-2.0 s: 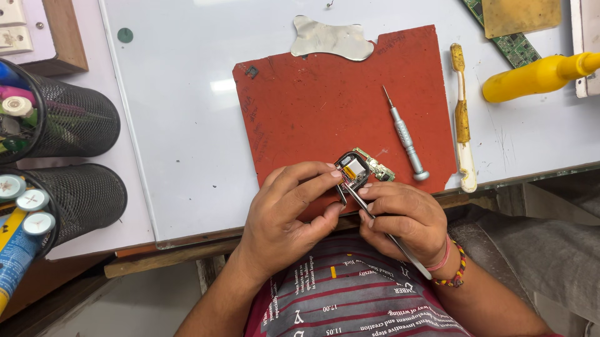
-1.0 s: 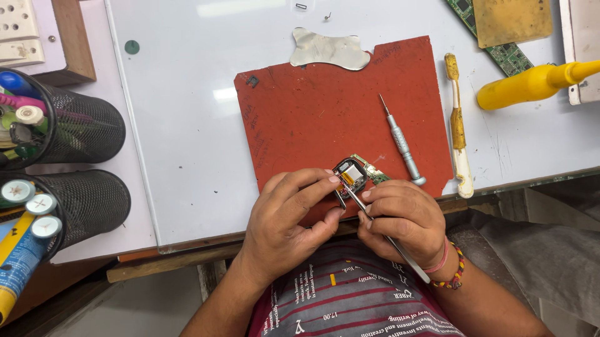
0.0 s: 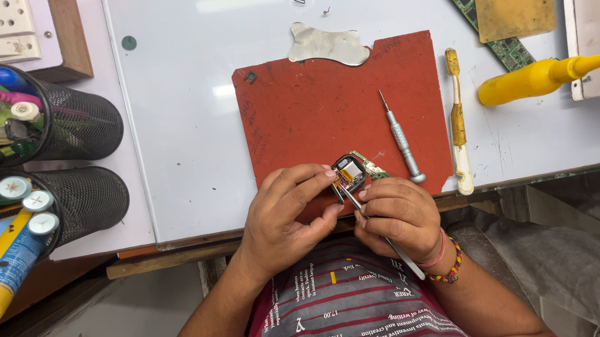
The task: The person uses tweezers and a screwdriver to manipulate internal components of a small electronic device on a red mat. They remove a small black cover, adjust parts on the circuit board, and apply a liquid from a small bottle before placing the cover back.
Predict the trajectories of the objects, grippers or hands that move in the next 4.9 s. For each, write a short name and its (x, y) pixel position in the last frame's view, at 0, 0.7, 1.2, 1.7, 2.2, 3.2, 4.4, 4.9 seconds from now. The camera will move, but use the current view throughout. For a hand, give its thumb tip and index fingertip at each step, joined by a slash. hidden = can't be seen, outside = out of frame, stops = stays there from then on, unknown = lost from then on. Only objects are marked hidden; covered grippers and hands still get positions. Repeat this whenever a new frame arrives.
small black smartwatch with attached flip-open screen: (348, 174) (347, 169) (334, 162) (321, 165) (290, 170) (242, 174) (230, 182) (224, 185)
metal tweezers: (382, 231) (381, 227) (370, 219) (357, 218) (351, 222) (283, 215) (269, 225) (279, 237)
left hand: (337, 209)/(332, 176) (336, 206)/(331, 172) (326, 199)/(320, 166) (313, 202)/(307, 170) (283, 205)/(273, 174) (233, 208)/(216, 171) (218, 215)/(204, 178) (218, 219)/(202, 183)
right hand: (354, 211)/(368, 221) (352, 205)/(366, 213) (341, 201)/(355, 207) (330, 200)/(340, 206) (320, 200)/(322, 199) (251, 196)/(255, 199) (240, 205)/(237, 206) (245, 215)/(252, 209)

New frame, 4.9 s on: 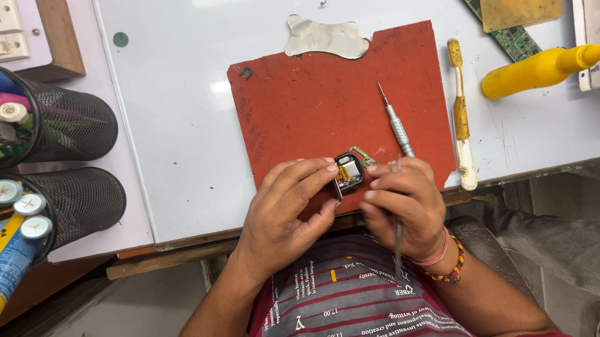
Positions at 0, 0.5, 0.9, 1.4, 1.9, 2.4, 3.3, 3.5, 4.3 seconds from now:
small black smartwatch with attached flip-open screen: (348, 172) (360, 168) (362, 168) (363, 167) (360, 168) (359, 178) (364, 179) stops
metal tweezers: (397, 220) (399, 226) (398, 219) (398, 215) (395, 216) (391, 224) (407, 226) (406, 234) (399, 237)
left hand: (335, 204)/(335, 169) (347, 203)/(347, 164) (347, 200)/(349, 163) (349, 200)/(350, 163) (344, 201)/(347, 163) (345, 211)/(348, 174) (348, 211)/(351, 173) (353, 206)/(354, 167) (353, 207)/(346, 162)
right hand: (358, 201)/(370, 195) (367, 203)/(382, 205) (366, 196)/(377, 194) (364, 197)/(376, 193) (360, 200)/(372, 196) (372, 194)/(364, 181) (388, 195)/(389, 185) (375, 209)/(391, 213) (366, 212)/(385, 221)

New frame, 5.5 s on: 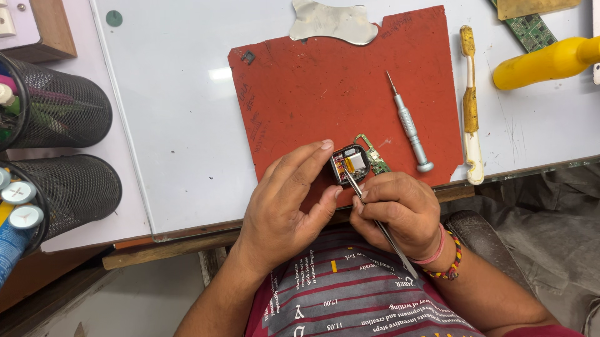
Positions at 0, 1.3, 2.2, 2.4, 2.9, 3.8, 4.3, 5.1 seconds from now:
left hand: (340, 194)/(329, 145) (337, 193)/(327, 146) (340, 198)/(328, 155) (341, 198)/(329, 153) (340, 196)/(329, 151) (342, 205)/(331, 163) (342, 203)/(334, 165) (342, 200)/(339, 161)

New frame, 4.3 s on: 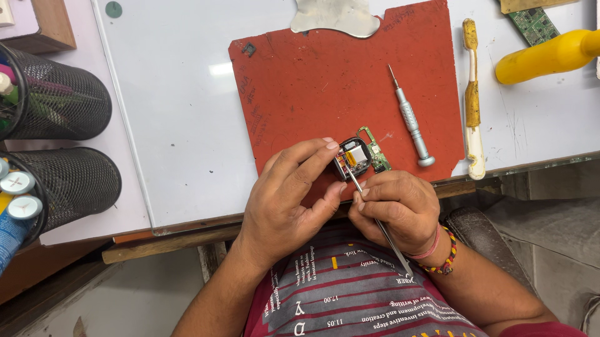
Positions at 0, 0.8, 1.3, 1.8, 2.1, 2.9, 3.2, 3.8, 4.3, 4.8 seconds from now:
metal tweezers: (379, 222) (389, 221) (384, 204) (380, 203) (379, 203) (398, 214) (394, 210) (390, 207) (393, 203) (395, 203)
left hand: (342, 190)/(334, 147) (343, 187)/(339, 144) (343, 188)/(340, 149) (340, 189)/(339, 149) (342, 190)/(341, 150) (344, 188)/(344, 149) (348, 187)/(348, 146) stops
right hand: (351, 193)/(366, 205) (360, 194)/(371, 199) (361, 181)/(353, 168) (357, 182)/(348, 168) (356, 183)/(348, 169) (370, 186)/(386, 190) (364, 187)/(378, 190) (360, 185)/(373, 188) (365, 181)/(379, 185) (367, 182)/(381, 186)

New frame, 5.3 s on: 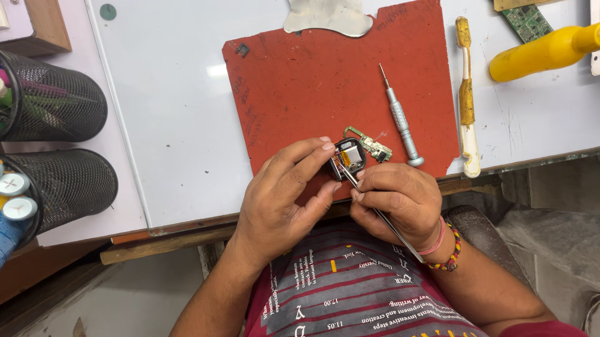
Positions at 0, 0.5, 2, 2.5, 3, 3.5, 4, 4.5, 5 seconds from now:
small black smartwatch with attached flip-open screen: (347, 159) (351, 159) (358, 155) (364, 151) (365, 143) (364, 153) (366, 157) (364, 158) (343, 164)
metal tweezers: (381, 213) (383, 214) (384, 198) (412, 203) (427, 196) (420, 227) (429, 242) (540, 173) (493, 90)
left hand: (335, 188)/(331, 146) (337, 188)/(334, 149) (346, 187)/(344, 148) (352, 182)/(349, 143) (364, 169)/(353, 120) (362, 179)/(353, 131) (362, 181)/(352, 131) (366, 183)/(351, 135) (349, 186)/(331, 134)
right hand: (352, 187)/(364, 195) (350, 195)/(364, 196) (365, 177)/(350, 157) (387, 173)/(386, 165) (410, 164)/(408, 146) (399, 189)/(388, 174) (396, 207)/(375, 191) (599, 132)/(541, 159) (495, 109)/(509, 88)

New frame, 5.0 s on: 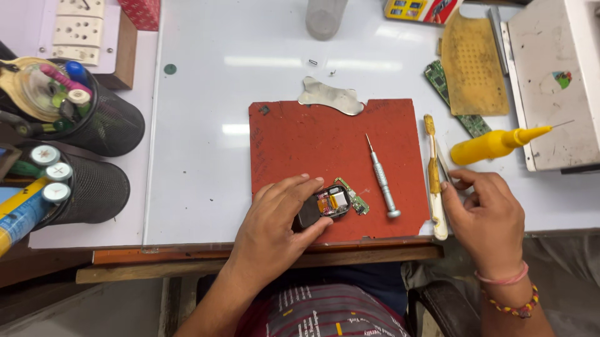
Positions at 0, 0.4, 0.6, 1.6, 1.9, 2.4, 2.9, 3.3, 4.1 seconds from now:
small black smartwatch with attached flip-open screen: (325, 205) (296, 202) (280, 203) (213, 202) (210, 202) (210, 203) (210, 206) (208, 209) (213, 211)
metal tweezers: (445, 173) (410, 163) (410, 163) (410, 163) (410, 163) (410, 163) (438, 176) (388, 245) (328, 255)
white toothbrush with yellow tape: (434, 176) (434, 176) (434, 176) (279, 228) (351, 167) (326, 177) stops
left hand: (328, 226)/(319, 179) (299, 222)/(288, 174) (285, 223)/(271, 169) (230, 222)/(196, 153) (228, 227)/(195, 158) (219, 228)/(198, 164) (215, 231)/(201, 177) (215, 234)/(199, 183) (220, 244)/(207, 189)
right hand: (446, 186)/(454, 172) (422, 180)/(430, 175) (404, 185)/(415, 174) (300, 260)/(295, 224) (366, 185)/(375, 159) (388, 189)/(396, 167) (440, 211)/(452, 181) (354, 245)/(359, 242) (279, 242)/(289, 239)

